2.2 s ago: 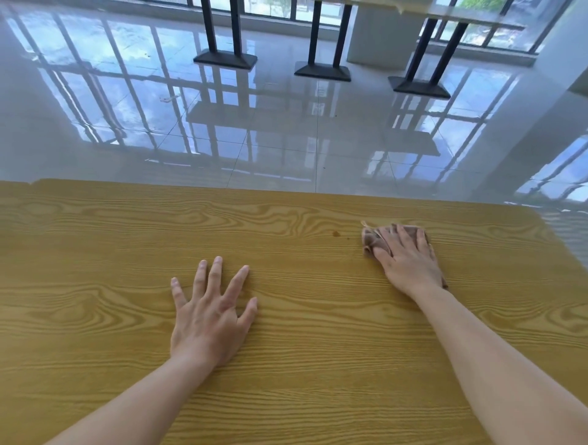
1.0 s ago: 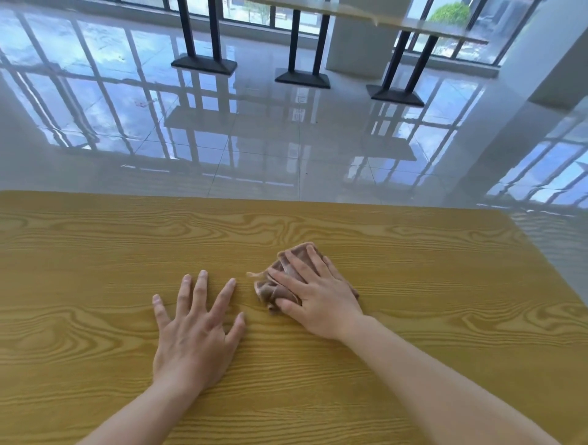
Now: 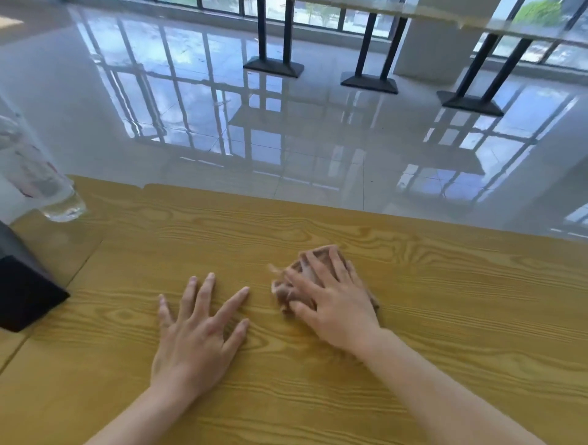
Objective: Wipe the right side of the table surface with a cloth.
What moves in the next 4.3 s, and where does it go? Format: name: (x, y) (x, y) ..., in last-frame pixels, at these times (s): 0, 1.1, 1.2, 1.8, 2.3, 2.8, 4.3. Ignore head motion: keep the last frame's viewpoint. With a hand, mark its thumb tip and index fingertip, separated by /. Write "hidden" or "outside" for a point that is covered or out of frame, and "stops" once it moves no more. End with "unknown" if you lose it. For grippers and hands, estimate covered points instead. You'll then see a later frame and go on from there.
brown cloth: (317, 280) (210, 289) (263, 303) (214, 332) (255, 297) (144, 398) outside
left hand: (245, 319)/(244, 284) (150, 362)/(150, 325) (151, 363)/(151, 324) (145, 367)/(149, 324) (135, 391)/(133, 340) outside/(110, 370) outside
right hand: (295, 300)/(291, 264) (186, 315)/(175, 282) (247, 334)/(232, 299) (179, 362)/(183, 315) (218, 302)/(240, 268) outside/(186, 365) outside

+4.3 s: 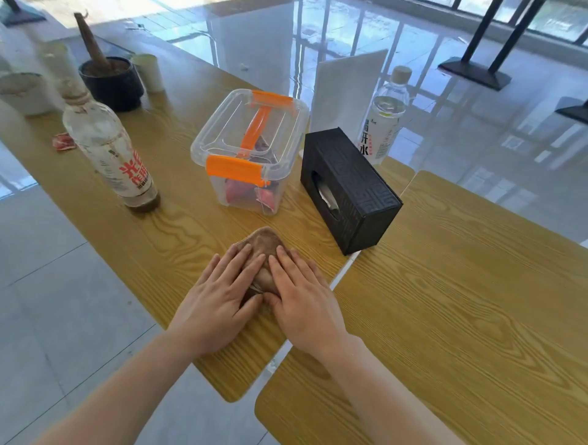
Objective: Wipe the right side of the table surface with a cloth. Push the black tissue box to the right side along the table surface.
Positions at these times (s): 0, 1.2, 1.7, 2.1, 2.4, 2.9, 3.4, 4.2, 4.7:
black tissue box: (349, 190) (349, 190) (347, 194) (349, 198) (361, 194) (437, 213) outside outside outside
left hand: (262, 291)/(263, 250) (341, 181)/(368, 128) (333, 179)/(382, 152) (334, 176)/(380, 161) (349, 170)/(394, 149) (427, 182)/(494, 153) outside unknown
right hand: (266, 288)/(274, 252) (356, 199)/(407, 155) (350, 199)/(395, 167) (348, 204)/(393, 169) (371, 198)/(410, 159) (469, 221)/(530, 168) outside unknown

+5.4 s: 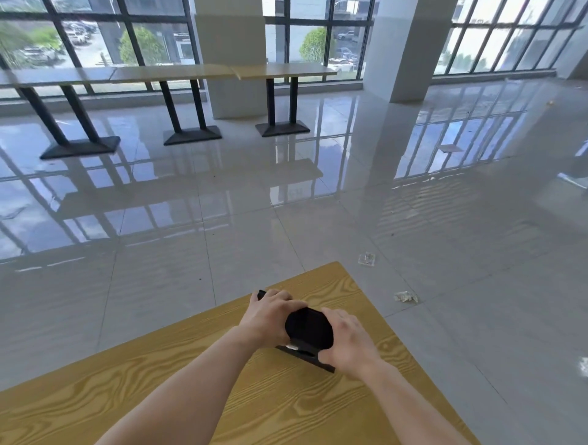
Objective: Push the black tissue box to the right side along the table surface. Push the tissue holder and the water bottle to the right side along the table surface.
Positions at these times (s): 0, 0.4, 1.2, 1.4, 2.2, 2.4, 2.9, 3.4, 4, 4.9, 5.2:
left hand: (294, 338)/(307, 303) (291, 339)/(307, 302) (213, 367)/(207, 319) (135, 417)/(122, 358) outside outside unknown
right hand: (321, 350)/(323, 305) (322, 354)/(325, 308) (249, 359)/(254, 307) (178, 401)/(182, 339) outside outside outside outside outside outside outside

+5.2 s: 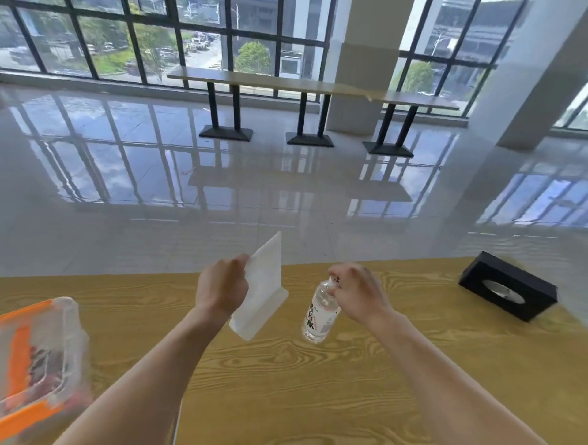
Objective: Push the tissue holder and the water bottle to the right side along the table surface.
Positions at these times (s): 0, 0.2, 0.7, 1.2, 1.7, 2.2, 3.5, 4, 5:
white acrylic sign stand: (260, 286) (301, 294) (371, 309) (385, 310) (387, 319) (412, 351) outside outside outside
clear water bottle: (322, 311) (369, 322) (439, 332) (439, 337) (438, 337) (431, 340) stops
left hand: (235, 272)/(246, 267) (284, 280)/(292, 274) (362, 295)/(369, 290) (378, 296)/(383, 291) (382, 305)/(392, 298) (405, 318)/(423, 316) outside (553, 332)/(542, 307) (507, 316)/(479, 297)
right hand: (330, 288)/(332, 277) (383, 299)/(381, 281) (466, 312)/(461, 299) (468, 317)/(462, 302) (471, 316)/(463, 297) (464, 334)/(457, 298) outside outside outside

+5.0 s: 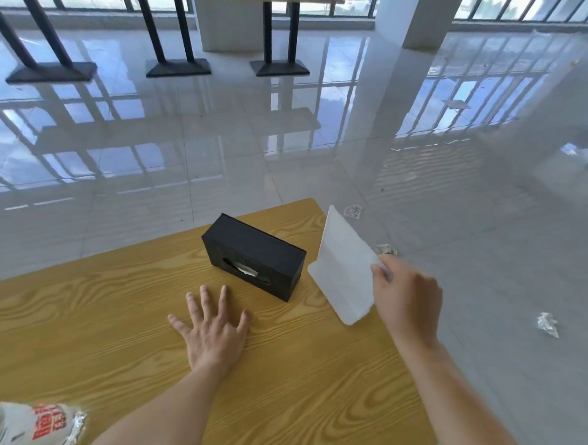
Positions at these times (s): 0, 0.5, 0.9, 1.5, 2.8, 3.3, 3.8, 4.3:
white acrylic sign stand: (345, 266) (343, 258) (330, 228) (315, 201) stops
left hand: (246, 307)/(221, 284) (247, 308)/(222, 284) (247, 307)/(223, 284) (246, 308)/(223, 287) (246, 308)/(224, 288) (244, 307)/(221, 285) (237, 301)/(212, 268) (214, 331)/(182, 281)
right hand: (381, 276)/(394, 287) (366, 269)/(381, 287) (352, 234)/(363, 247) (335, 204)/(345, 213) (327, 198)/(339, 190) (345, 213)/(356, 206) (329, 258)/(336, 242) (288, 296)/(294, 257)

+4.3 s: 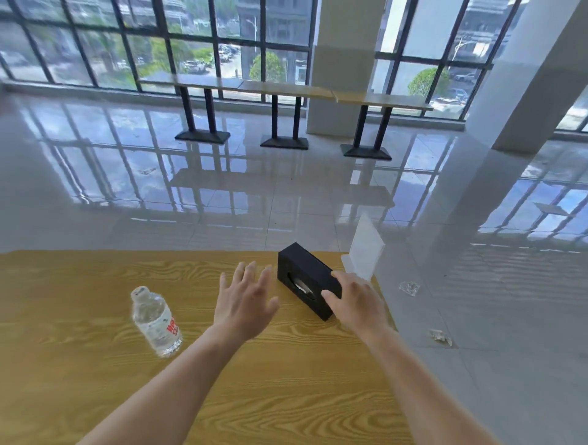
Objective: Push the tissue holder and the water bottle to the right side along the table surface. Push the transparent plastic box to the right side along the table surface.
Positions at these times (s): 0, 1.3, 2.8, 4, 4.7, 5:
transparent plastic box with orange handle: hidden outside outside outside (9, 332) (61, 340)
left hand: (277, 294)/(268, 261) outside outside outside outside (35, 336)/(36, 300)
right hand: (324, 288)/(334, 268) outside outside outside outside (63, 354)/(65, 365)

